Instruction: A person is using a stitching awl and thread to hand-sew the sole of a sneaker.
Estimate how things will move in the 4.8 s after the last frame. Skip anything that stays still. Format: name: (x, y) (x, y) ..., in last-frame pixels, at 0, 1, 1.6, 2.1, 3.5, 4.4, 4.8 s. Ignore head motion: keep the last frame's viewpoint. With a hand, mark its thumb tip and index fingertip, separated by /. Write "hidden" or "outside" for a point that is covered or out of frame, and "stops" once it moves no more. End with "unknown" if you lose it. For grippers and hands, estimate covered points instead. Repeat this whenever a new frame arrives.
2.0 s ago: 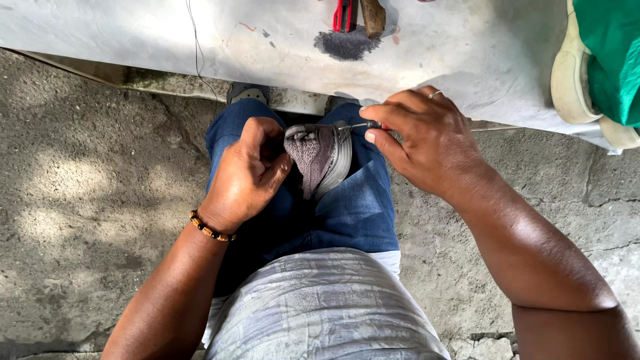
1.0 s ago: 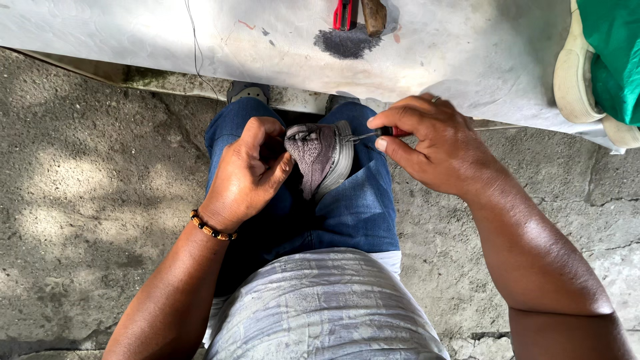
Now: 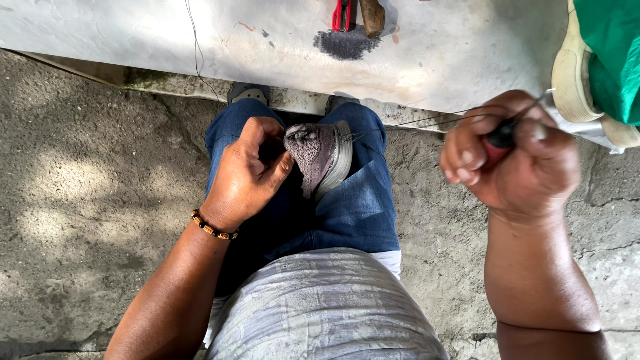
gray-purple knit sneaker: (319, 157) (318, 158) (318, 157) (318, 158) (315, 161) (354, 169) (370, 173)
red-handled stitching awl: (501, 138) (540, 124) (496, 133) (550, 134) (404, 157) (426, 175) (459, 192)
black sewing thread: (420, 121) (444, 95) (423, 108) (458, 132) (355, 141) (389, 163) (414, 172)
left hand: (289, 155)/(281, 139) (288, 155)/(281, 139) (289, 155)/(280, 140) (291, 158)/(293, 125) (288, 162)/(296, 125) (329, 160)/(350, 125) (344, 163)/(367, 130)
right hand: (512, 129)/(476, 138) (586, 113)/(535, 93) (513, 117)/(504, 60) (616, 110)/(637, 46) (375, 158)/(364, 128) (398, 170)/(399, 167) (435, 185)/(435, 181)

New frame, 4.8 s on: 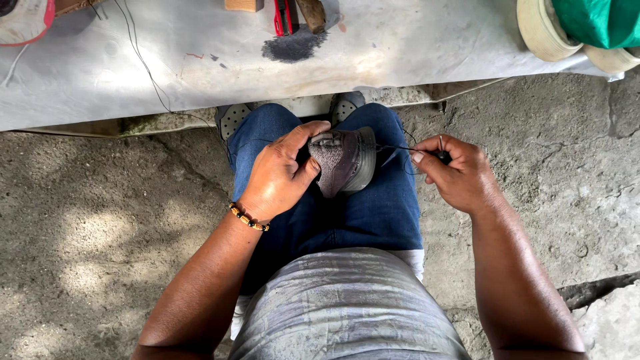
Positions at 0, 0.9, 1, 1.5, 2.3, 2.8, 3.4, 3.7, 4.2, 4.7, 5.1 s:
gray-purple knit sneaker: (343, 160) (361, 145) (367, 145) (373, 143) (364, 142) (363, 143) (363, 143) (363, 139) (373, 143) stops
red-handled stitching awl: (443, 157) (476, 154) (470, 150) (466, 160) (432, 134) (433, 134) (444, 135) (467, 123) (439, 148) (432, 140) (434, 141)
black sewing thread: (394, 148) (411, 142) (414, 141) (424, 138) (398, 135) (398, 140) (391, 138) (425, 121) (274, 142) stops
left hand: (316, 157)/(331, 119) (333, 132)/(345, 113) (338, 135)/(351, 112) (346, 137)/(360, 107) (327, 138)/(322, 136) (312, 133)/(290, 147) (303, 130)/(294, 126) (344, 148)/(343, 154) (368, 147)/(378, 131) (365, 140)/(372, 123) (364, 140)/(373, 122)
right hand: (417, 156)/(417, 152) (457, 153)/(460, 124) (449, 141)/(451, 107) (455, 136)/(439, 137) (395, 136)/(412, 138) (398, 136)/(416, 141) (408, 141)/(417, 139) (460, 124)/(459, 112) (427, 153)/(421, 127) (426, 142)/(414, 121) (430, 139)/(415, 123)

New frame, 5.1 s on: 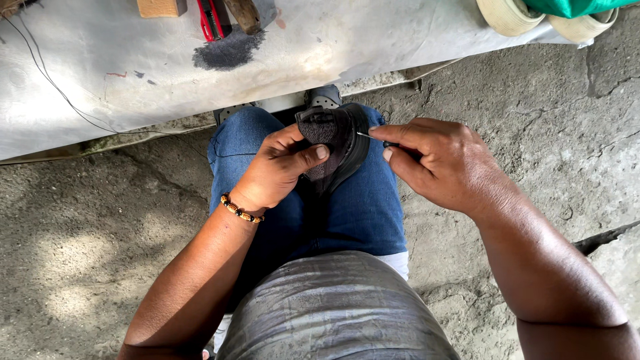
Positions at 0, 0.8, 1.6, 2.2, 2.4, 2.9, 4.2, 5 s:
red-handled stitching awl: (393, 146) (384, 138) (407, 132) (397, 131) (393, 133) (387, 134) (384, 131) (391, 128)
black sewing thread: (235, 156) (235, 156) (235, 156) (235, 156) (235, 156) (235, 156) (235, 156) (268, 131)
left hand: (325, 147)/(332, 126) (329, 153)/(338, 136) (322, 166)/(333, 141) (324, 171)/(340, 137) (323, 170)/(337, 135) (326, 170)/(339, 134) (330, 167)/(341, 140) (252, 143)/(252, 135)
right hand: (389, 144)/(371, 129) (387, 141)/(390, 140) (394, 141)/(394, 132) (383, 139)/(387, 133) (379, 135)/(385, 135) (372, 129)/(390, 138) (371, 139)/(378, 132) (380, 140)/(380, 125)

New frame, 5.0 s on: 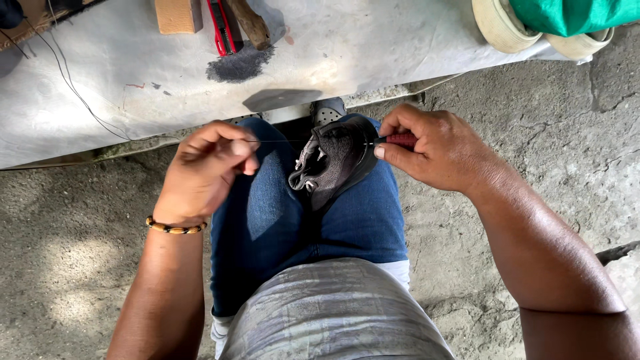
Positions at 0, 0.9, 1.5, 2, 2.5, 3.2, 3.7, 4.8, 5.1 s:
red-handled stitching awl: (394, 140) (381, 143) (399, 143) (410, 140) (383, 146) (401, 137) (441, 125) (382, 139) (388, 133)
black sewing thread: (275, 141) (242, 147) (249, 146) (250, 144) (249, 144) (244, 150) (405, 118) (279, 137) (284, 133)
left hand: (260, 152)/(260, 145) (318, 160)/(333, 150) (321, 162)/(334, 159) (323, 164)/(339, 156) (319, 165)/(339, 154) (317, 156)/(329, 140) (322, 154)/(331, 142) (249, 130)/(252, 121) (295, 153)/(287, 122)
right hand: (383, 151)/(383, 137) (374, 151)/(382, 137) (369, 142)/(411, 144) (392, 107)/(359, 94) (380, 155)/(395, 147) (370, 157)/(402, 131) (443, 109)/(422, 122) (355, 149)/(373, 137) (377, 139)/(371, 125)

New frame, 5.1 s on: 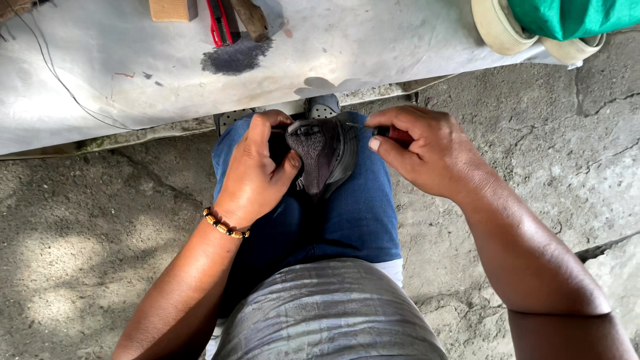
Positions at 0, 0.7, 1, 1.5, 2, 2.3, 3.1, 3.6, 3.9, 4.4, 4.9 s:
gray-purple knit sneaker: (323, 155) (324, 154) (325, 153) (318, 152) (317, 151) (321, 150) (324, 151) (327, 151) (338, 153) (343, 151) (349, 150)
red-handled stitching awl: (388, 132) (391, 127) (402, 134) (446, 129) (467, 127) (396, 136) (448, 139) (397, 144) (425, 147) (426, 127) (415, 121)
black sewing thread: (281, 129) (360, 135) (368, 136) (392, 114) (364, 126) (339, 89) (391, 121) (363, 136) (373, 129) (389, 117) (393, 115)
left hand: (292, 150)/(285, 118) (292, 158)/(293, 123) (294, 155)/(294, 122) (284, 152)/(278, 100) (286, 153)/(272, 120) (289, 150)/(277, 120) (304, 148)/(317, 139) (302, 153)/(316, 145) (317, 145)/(334, 143) (326, 137)/(323, 146) (329, 135)/(327, 146)
right hand: (377, 138)/(370, 124) (391, 132)/(379, 117) (386, 148)/(377, 135) (459, 108)/(427, 116) (491, 96)/(475, 83) (388, 136)/(373, 120) (445, 121)/(436, 130) (374, 149)/(366, 121) (420, 121)/(391, 120) (383, 126)/(396, 99) (380, 118)/(398, 118)

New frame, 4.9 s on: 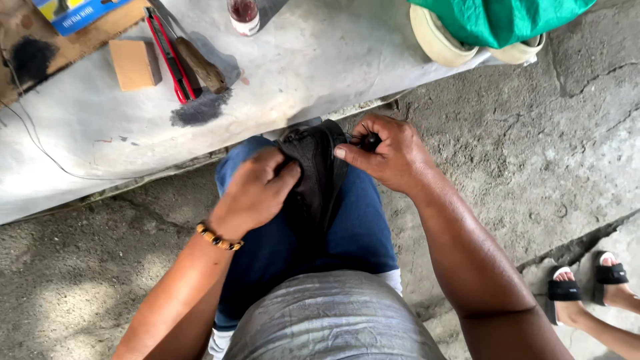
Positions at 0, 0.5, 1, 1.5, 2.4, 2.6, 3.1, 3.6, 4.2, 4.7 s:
red-handled stitching awl: (370, 142) (366, 137) (372, 136) (372, 137) (400, 129) (375, 141) (362, 149) (356, 146) (362, 142) (367, 139)
left hand: (296, 163)/(297, 173) (267, 158)/(274, 157) (289, 161)/(290, 172) (283, 164)/(278, 189) (323, 168)/(319, 158) (318, 163)/(318, 157) (319, 156)/(316, 156) (318, 164)/(321, 153) (323, 165)/(323, 155) (317, 163)/(319, 149)
right hand: (338, 143)/(355, 141) (338, 145)/(353, 139) (342, 146)/(359, 145) (341, 149)/(361, 149) (394, 133)/(389, 125) (378, 144)/(361, 124) (357, 152)/(341, 136) (365, 151)/(349, 138) (361, 143)/(365, 143) (363, 144)/(347, 135)

